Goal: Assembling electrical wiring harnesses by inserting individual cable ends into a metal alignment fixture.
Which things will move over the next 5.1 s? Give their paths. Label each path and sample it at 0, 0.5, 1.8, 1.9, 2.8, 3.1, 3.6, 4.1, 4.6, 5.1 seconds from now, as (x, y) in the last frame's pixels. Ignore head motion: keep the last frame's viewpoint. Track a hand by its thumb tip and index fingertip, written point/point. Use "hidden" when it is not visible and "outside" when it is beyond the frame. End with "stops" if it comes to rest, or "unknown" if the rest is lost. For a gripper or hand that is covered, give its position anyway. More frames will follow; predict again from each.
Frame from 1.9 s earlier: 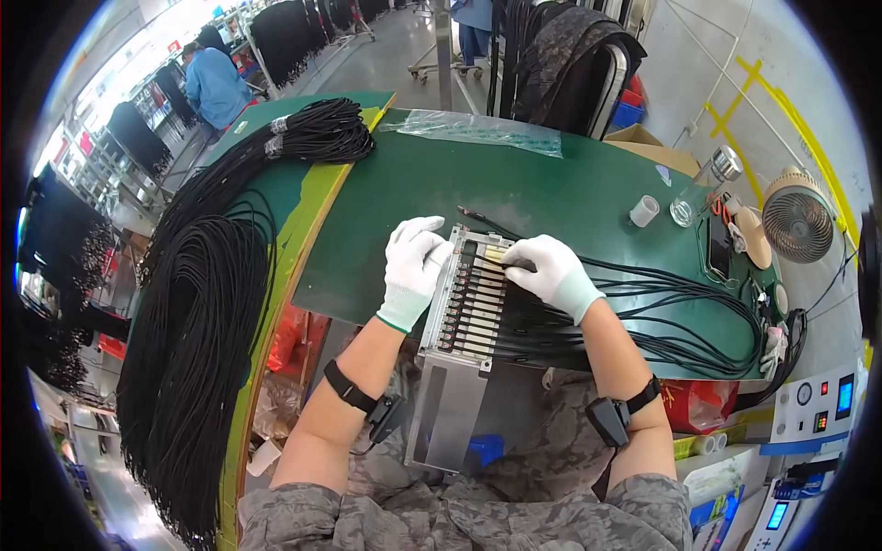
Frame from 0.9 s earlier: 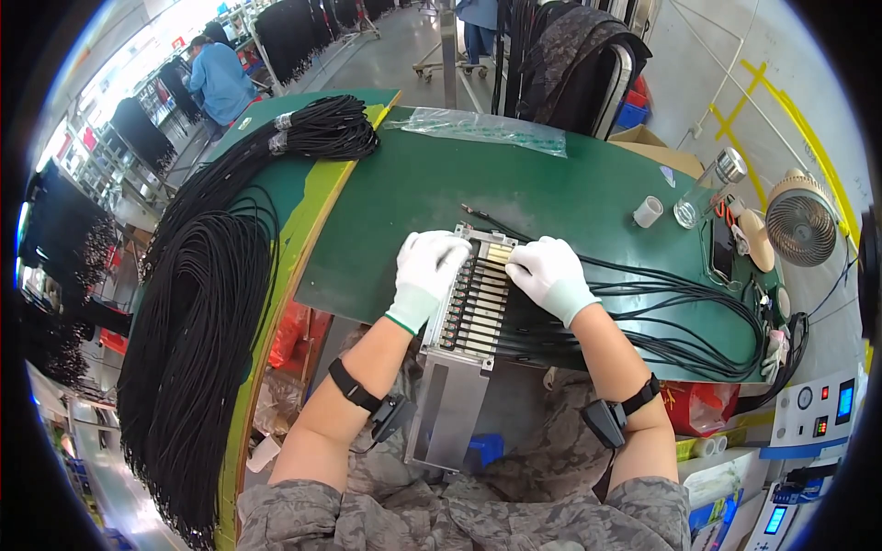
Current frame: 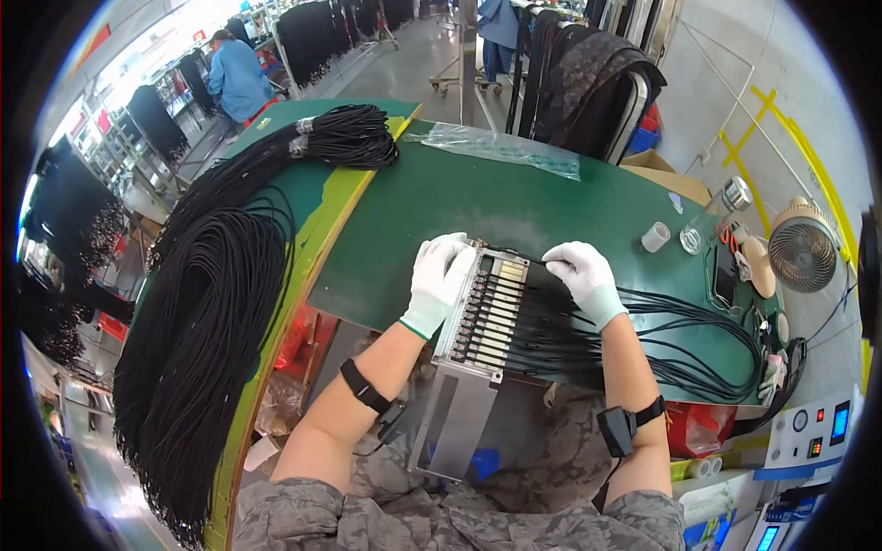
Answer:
small bundle of black cables: (655, 337) (659, 342) (657, 339) (656, 339) (657, 346) (649, 348) (657, 343) (658, 342) (654, 351) (630, 365)
left hand: (475, 256)/(471, 257) (473, 267)/(476, 266) (467, 261)/(467, 260) (467, 261)/(468, 259) (486, 260)/(479, 257) (493, 275)/(484, 271) (468, 256)/(463, 251) (468, 255)/(466, 249) (506, 288)/(507, 266) (508, 280)/(509, 263)
right hand: (554, 268)/(553, 263) (519, 287)/(520, 280) (536, 277)/(533, 273) (535, 277)/(533, 273) (545, 269)/(551, 266) (511, 288)/(513, 279) (536, 275)/(532, 269) (536, 271)/(530, 267) (536, 280)/(520, 272) (502, 418)/(467, 394)

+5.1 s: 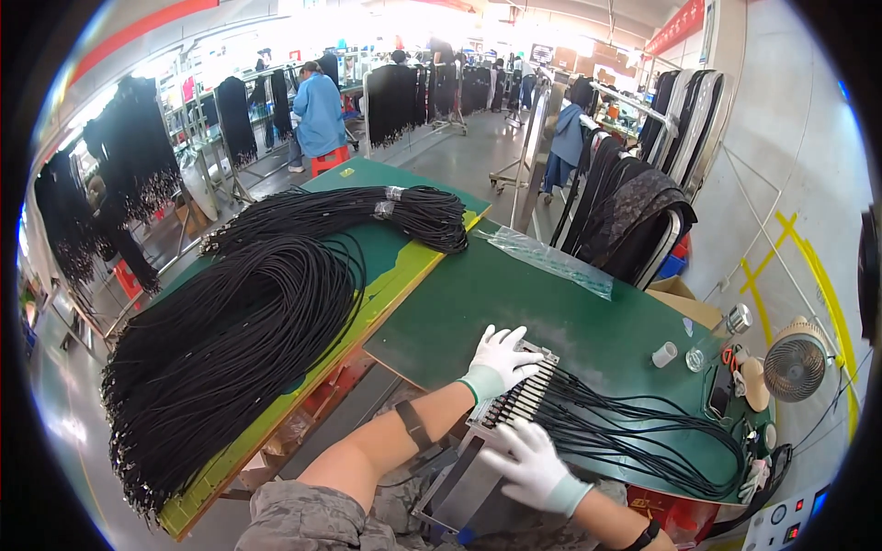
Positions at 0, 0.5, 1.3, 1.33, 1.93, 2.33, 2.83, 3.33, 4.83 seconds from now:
hinged metal alignment fixture: hidden hidden hidden hidden hidden hidden (678, 536) (546, 427) (562, 378)
left hand: (534, 369)/(537, 356) (534, 358)/(537, 346) (541, 383)/(542, 350) (540, 386)/(542, 351) (539, 383)/(541, 349) (538, 380)/(540, 348) (573, 499)/(594, 462) (524, 442)/(541, 419) (530, 376)/(547, 369)
right hand: (508, 480)/(485, 453) (487, 490)/(469, 472) (688, 509)/(692, 499) (703, 529)/(704, 523) outside outside outside/(722, 549) (574, 361)/(588, 344) unknown

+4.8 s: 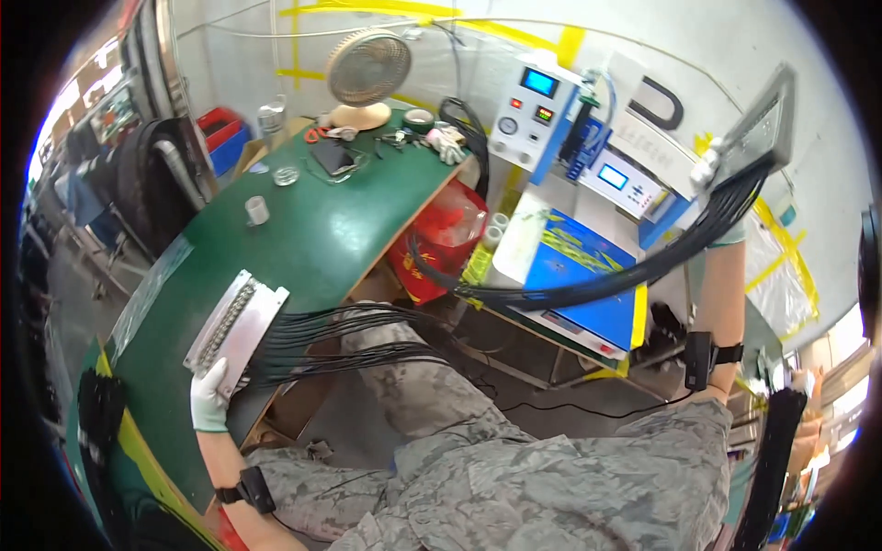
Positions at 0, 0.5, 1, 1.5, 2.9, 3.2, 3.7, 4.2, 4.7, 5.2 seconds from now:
hinged metal alignment fixture: (755, 127) (600, 267) (592, 274) (586, 273) (589, 235) hidden hidden hidden hidden hidden
hinged metal alignment fixture: (236, 331) (232, 338) (228, 340) (222, 343) (245, 337) (256, 334) (275, 323) (257, 327) (249, 350) (255, 352)
small bundle of black cables: (606, 285) (584, 334) (573, 337) (565, 336) (567, 314) hidden hidden hidden hidden (574, 290)
small bundle of black cables: (351, 339) (345, 347) (342, 350) (338, 353) (321, 343) (314, 337) (318, 330) (306, 347) (300, 358) (299, 367)
left hand: (225, 365)/(225, 343) (215, 368)/(215, 349) (213, 370)/(214, 352) (206, 373)/(208, 358) (231, 377)/(230, 369) (257, 384)/(223, 376) (265, 380)/(227, 370) (248, 391)/(222, 378) (198, 512)/(186, 486) (263, 420)/(214, 396)
right hand: (744, 158)/(718, 145) (624, 263)/(630, 271) (614, 268)/(622, 281) (609, 268)/(625, 282) (593, 218)/(596, 208) (370, 256)/(367, 256) (295, 275)/(314, 276) (267, 257)/(271, 265) (355, 343)/(345, 354) (322, 391)/(297, 386)

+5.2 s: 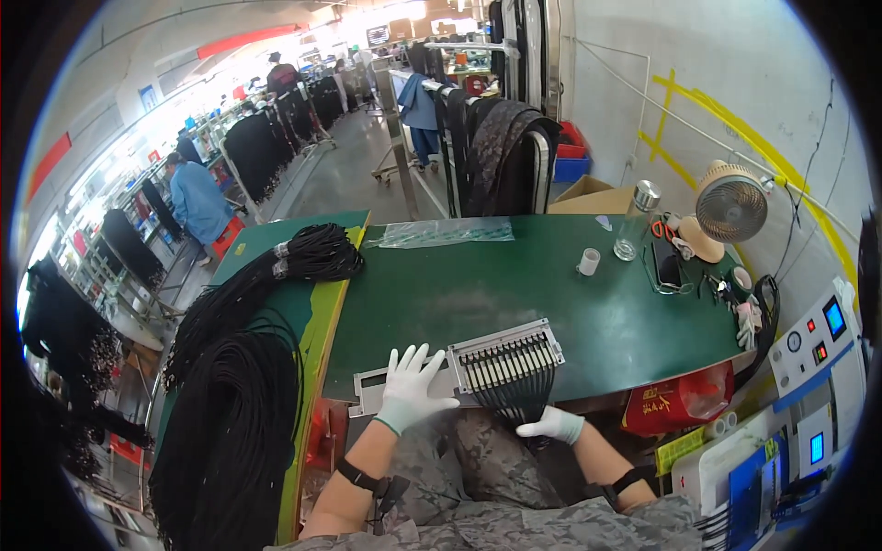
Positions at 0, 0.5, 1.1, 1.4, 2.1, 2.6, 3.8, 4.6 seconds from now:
small bundle of black cables: (521, 401) (525, 396) (588, 426) (565, 423) (512, 344) (472, 291) (473, 265) (473, 265)
left hand: (454, 402)/(439, 352) (452, 404)/(439, 352) (458, 421)/(458, 362) (590, 437)/(603, 410) (311, 299)/(326, 311) (349, 287)/(370, 286) (275, 382)/(252, 375) (234, 359)/(236, 356)
right hand: (516, 430)/(501, 407) (521, 415)/(503, 416) (586, 446)/(565, 446) (559, 458)/(548, 468) (611, 343)/(607, 327) (523, 287)/(520, 258) (528, 344)/(529, 314) (537, 337)/(535, 319)

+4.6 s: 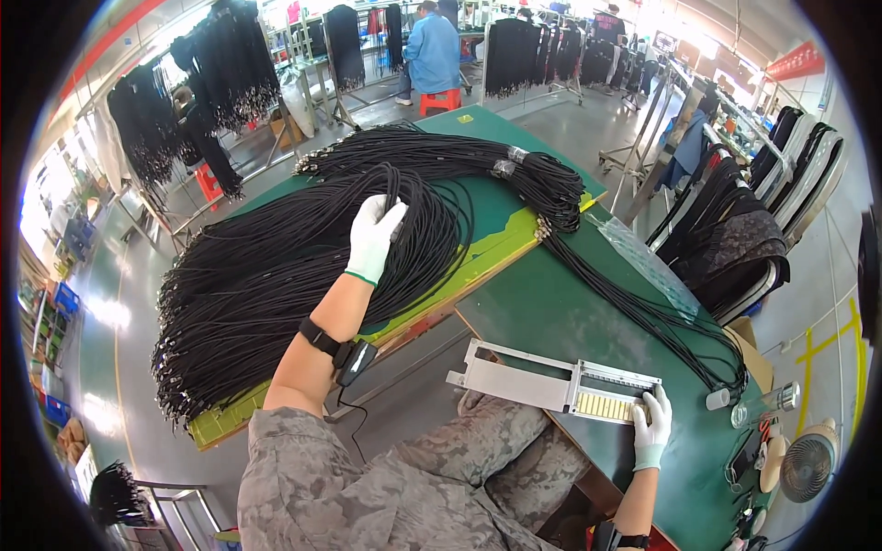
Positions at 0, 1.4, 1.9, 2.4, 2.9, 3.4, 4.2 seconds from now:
small bundle of black cables: (390, 190) (386, 199) (389, 199) (400, 197) (340, 198) (393, 298) (370, 309)
left hand: (398, 204)/(400, 203) (384, 205)/(393, 206) (388, 204)/(395, 207) (411, 219)/(403, 208) (334, 190)/(350, 201) (419, 373)/(414, 363) (266, 286)/(266, 276)
right hand: (636, 411)/(646, 396) (641, 409)/(648, 396) (641, 410)/(648, 396) (642, 410)/(650, 397) (667, 395)/(673, 382) (403, 328)/(388, 328) (423, 438)/(405, 429)

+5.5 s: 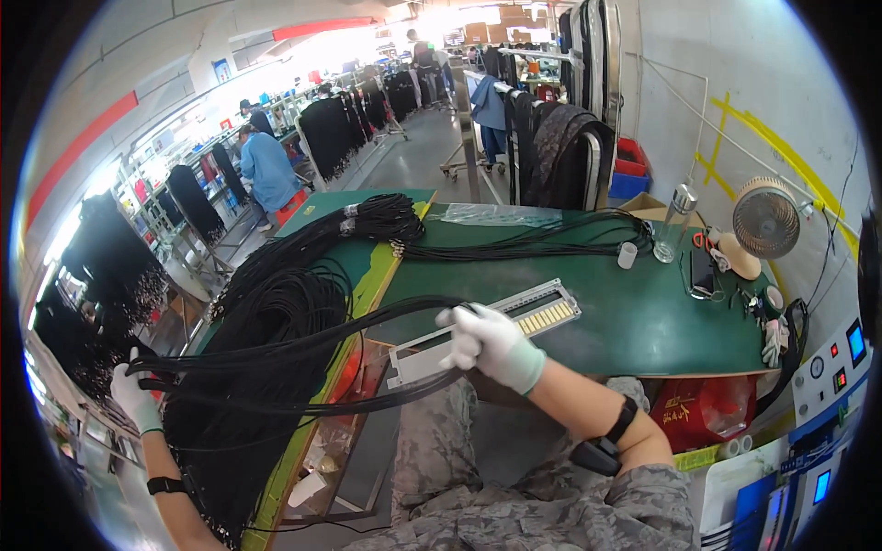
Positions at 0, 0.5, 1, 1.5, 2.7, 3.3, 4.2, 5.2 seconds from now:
hinged metal alignment fixture: (531, 311) (531, 311) (531, 311) (520, 316) (490, 303) stops
small bundle of black cables: (303, 365) (590, 332) (639, 333) (628, 332) (628, 326) (627, 328) (620, 322) (613, 315)
left hand: (135, 370)/(132, 367) (433, 324)/(437, 318) (535, 335)/(535, 326) (462, 332)/(458, 308) (470, 363)/(456, 329) (468, 327)/(461, 301) (473, 328)/(471, 312) (470, 326)/(468, 330)
right hand: (460, 308)/(444, 322) (729, 292)/(726, 289) (554, 347)/(555, 320) (558, 329)/(551, 315) (566, 308)/(569, 305) (540, 308)/(537, 290) (539, 298)/(539, 292) (510, 339)/(511, 332)

